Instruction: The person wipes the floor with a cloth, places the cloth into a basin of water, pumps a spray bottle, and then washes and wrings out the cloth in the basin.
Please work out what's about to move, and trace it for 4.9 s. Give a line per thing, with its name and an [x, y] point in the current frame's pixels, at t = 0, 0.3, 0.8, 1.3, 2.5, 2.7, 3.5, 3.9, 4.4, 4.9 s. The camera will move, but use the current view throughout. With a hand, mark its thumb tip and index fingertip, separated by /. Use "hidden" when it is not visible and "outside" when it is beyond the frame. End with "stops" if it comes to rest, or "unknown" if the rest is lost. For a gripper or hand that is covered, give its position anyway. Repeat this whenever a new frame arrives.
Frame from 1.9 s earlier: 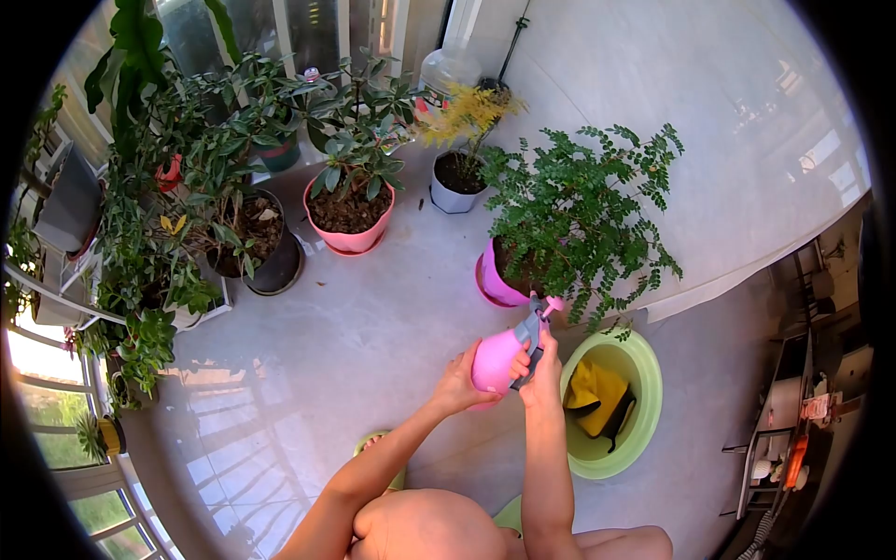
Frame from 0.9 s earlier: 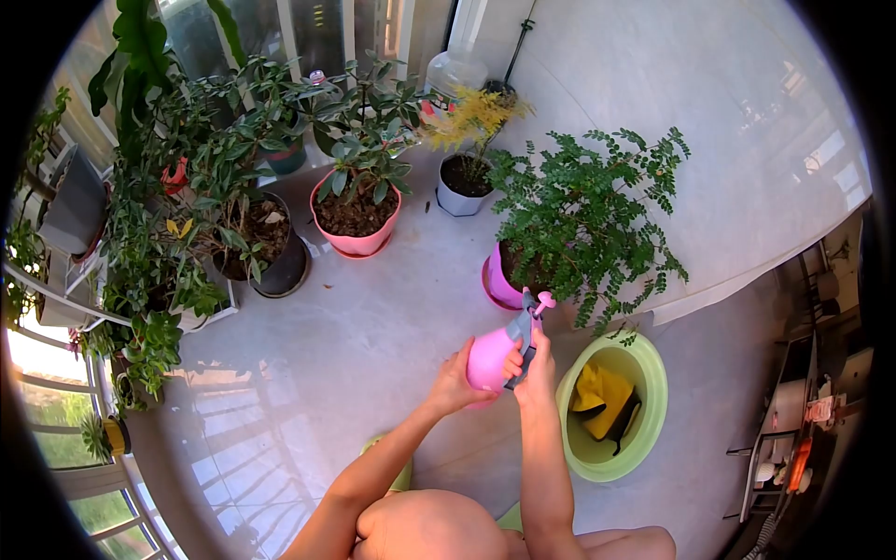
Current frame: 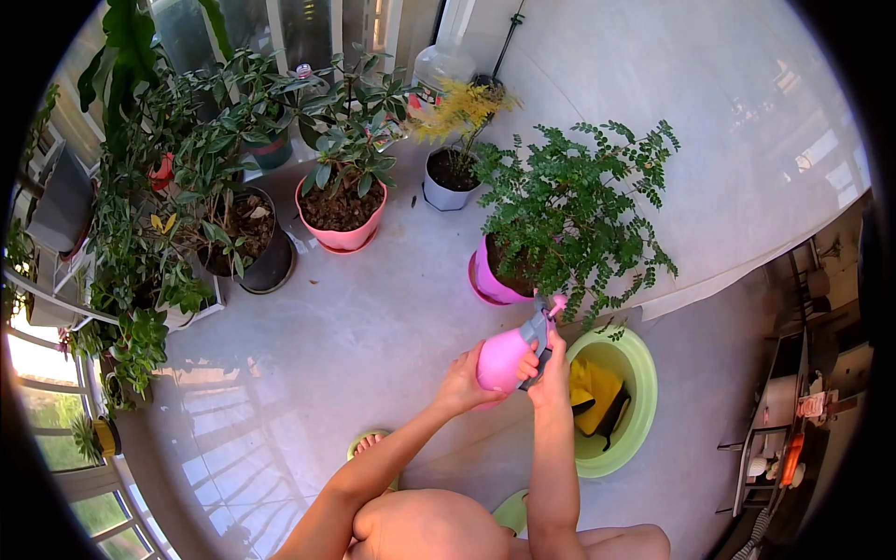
pink spray bottle: [507, 357] [503, 353] [494, 346] [480, 341] [482, 349] [483, 351] [500, 356] [497, 353] [482, 341] [473, 332]
left hand: [501, 392]/[482, 337] [498, 387]/[480, 334] [490, 381]/[469, 327] [480, 378]/[456, 325] [480, 384]/[458, 329] [481, 385]/[458, 331] [495, 390]/[477, 336] [495, 387]/[474, 334] [482, 377]/[459, 324] [473, 366]/[452, 313]
right hand: [556, 325]/[537, 343] [555, 322]/[534, 340] [542, 313]/[523, 331] [523, 308]/[507, 327] [527, 316]/[508, 335] [529, 317]/[511, 337] [548, 324]/[528, 342] [544, 320]/[525, 338] [528, 306]/[510, 326] [520, 293]/[502, 313]

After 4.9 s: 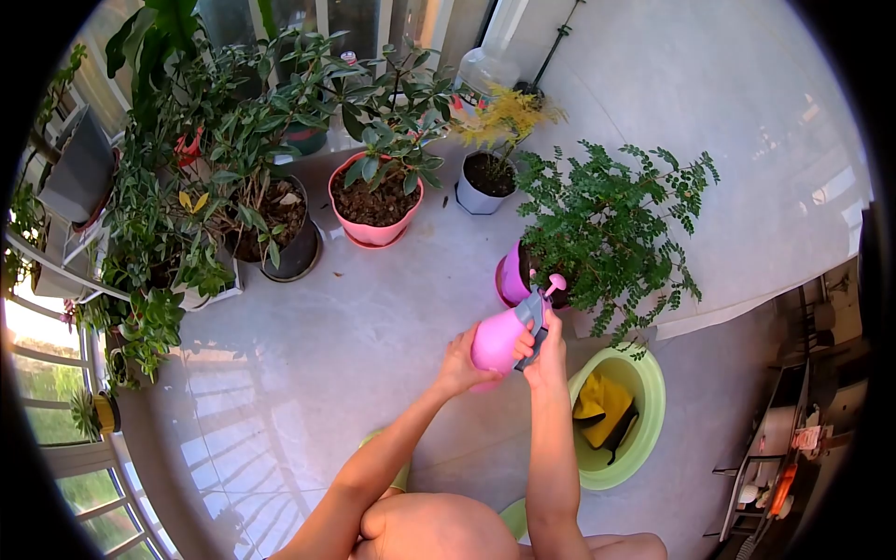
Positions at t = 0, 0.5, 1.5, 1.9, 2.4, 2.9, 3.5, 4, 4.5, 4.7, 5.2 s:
pink spray bottle: [501, 339] [494, 331] [497, 328] [503, 335] [517, 345] [529, 354] [534, 360] [527, 363] [506, 352] [501, 342] [496, 331]
left hand: [496, 372]/[479, 318] [490, 366]/[471, 310] [496, 365]/[470, 307] [501, 370]/[476, 313] [511, 379]/[491, 322] [520, 388]/[503, 331] [526, 393]/[510, 336] [519, 397]/[502, 340] [502, 387]/[480, 332] [498, 377]/[474, 322] [494, 367]/[468, 311]
right hand: [552, 305]/[532, 323] [545, 296]/[525, 315] [545, 289]/[525, 309] [552, 299]/[531, 317] [567, 312]/[547, 329] [581, 325]/[560, 341] [588, 332]/[566, 348] [579, 336]/[557, 351] [553, 324]/[532, 340] [550, 310]/[528, 327] [545, 299]/[524, 315]

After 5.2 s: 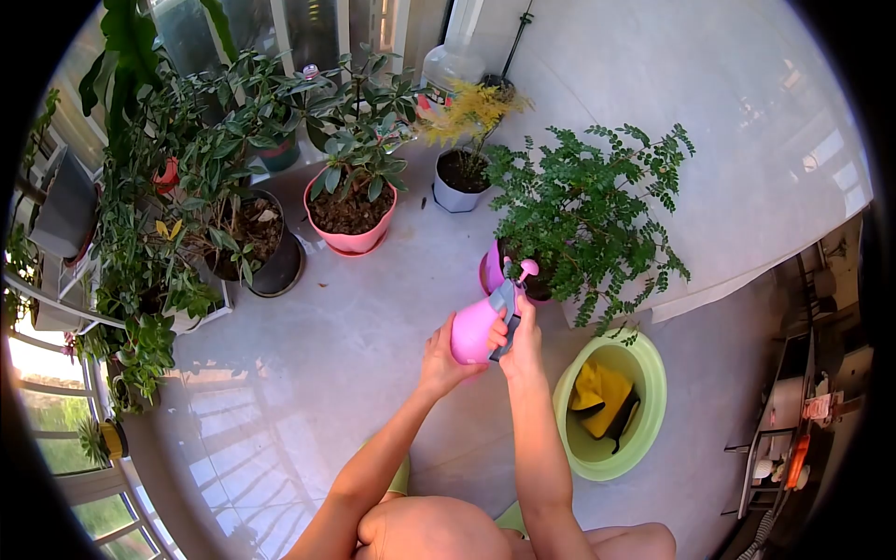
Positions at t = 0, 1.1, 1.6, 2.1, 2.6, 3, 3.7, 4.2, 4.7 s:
pink spray bottle: [479, 329] [514, 359] [519, 357] [499, 346] [495, 346] [497, 348] [505, 349] [502, 351] [493, 346]
left hand: [482, 365]/[451, 311] [508, 394]/[487, 338] [513, 391]/[494, 334] [499, 379]/[475, 325] [492, 376]/[465, 324] [493, 380]/[467, 326] [503, 383]/[479, 327] [500, 384]/[475, 329] [493, 379]/[466, 324]
right hand: [524, 292]/[505, 311] [564, 332]/[543, 348] unknown

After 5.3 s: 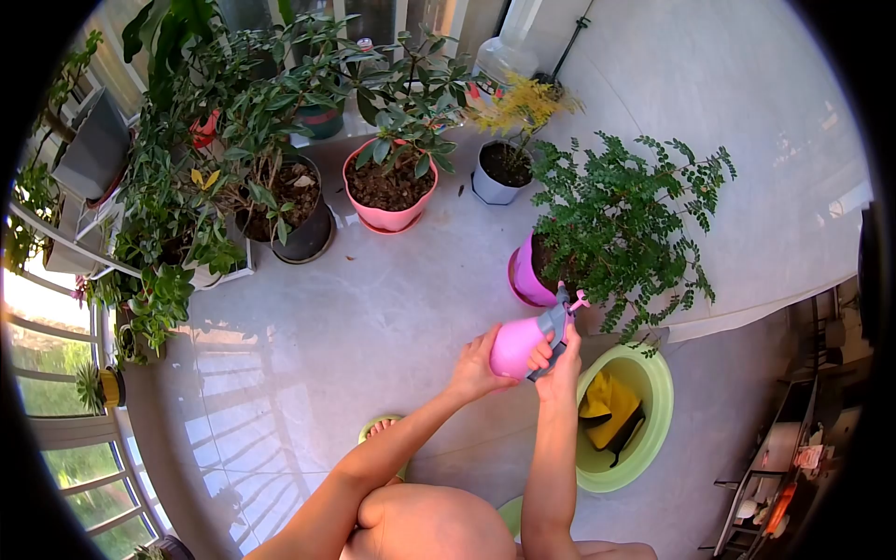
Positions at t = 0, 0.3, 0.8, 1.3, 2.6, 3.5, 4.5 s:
pink spray bottle: [521, 346] [529, 351] [517, 349] [509, 341] [526, 353] [527, 354] [499, 339]
left hand: [514, 380]/[497, 321] [518, 385]/[502, 326] [509, 383]/[494, 325] [504, 376]/[487, 318] [517, 388]/[502, 329] [519, 387]/[503, 329] [502, 369]/[472, 319]
right hand: [573, 319]/[552, 336] [581, 327]/[559, 342] [568, 323]/[548, 338] [561, 315]/[540, 330] [578, 330]/[556, 344] [579, 330]/[557, 344] [505, 342]/[506, 343]

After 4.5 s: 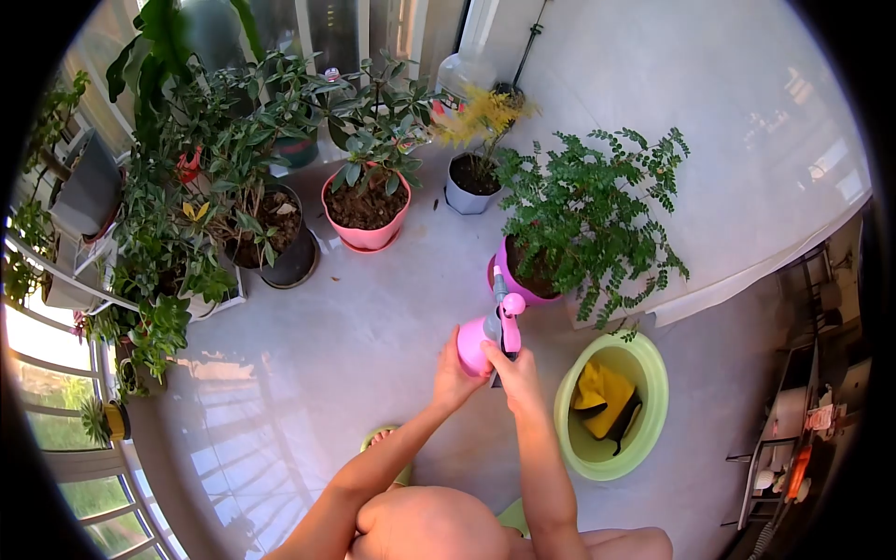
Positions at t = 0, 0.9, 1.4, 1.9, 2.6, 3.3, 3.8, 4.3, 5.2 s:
pink spray bottle: [483, 340] [332, 313] [309, 320] stops
yellow and dark gray cloth: [605, 400] [605, 400] [605, 400] [605, 400] [607, 404] [650, 418] [605, 402] stops
left hand: [490, 370]/[455, 324] [355, 341]/[314, 328] [486, 364]/[492, 348] [578, 416]/[575, 412] [595, 411]/[589, 398] [628, 418]/[623, 416] [605, 383]/[599, 360] [615, 376]/[605, 370] [608, 382]/[606, 366]
right hand: [486, 341]/[488, 342] [333, 331]/[336, 315] [461, 360]/[459, 349] [625, 414]/[625, 413] [628, 394]/[631, 387] [688, 408]/[685, 399] [624, 392]/[634, 377] [617, 382]/[623, 373] [616, 394]/[624, 382]

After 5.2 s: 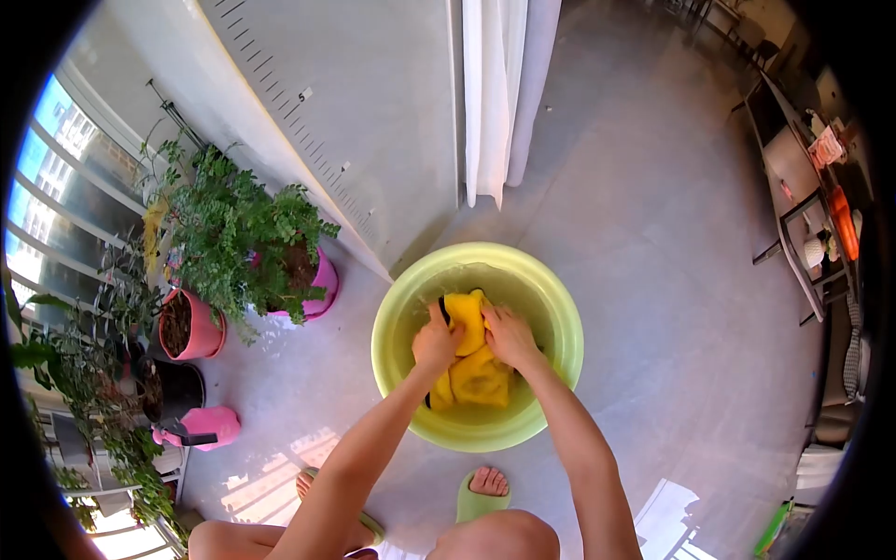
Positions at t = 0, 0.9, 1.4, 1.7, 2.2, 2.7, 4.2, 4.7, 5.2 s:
left hand: [457, 323]/[447, 305] [464, 318]/[483, 319] [469, 380]/[449, 332] [451, 331]/[442, 335] [463, 326]/[483, 331] [453, 334]/[472, 333] [454, 334]/[468, 334] [470, 363]/[458, 351] [486, 361]/[497, 344]
right hand: [488, 325]/[487, 306] [455, 319]/[467, 324] [482, 339]/[472, 313] [489, 322]/[488, 300] [448, 356]/[456, 339] [502, 302]/[518, 286] [484, 340]/[497, 315] [499, 344]/[501, 322] [479, 356]/[491, 323]

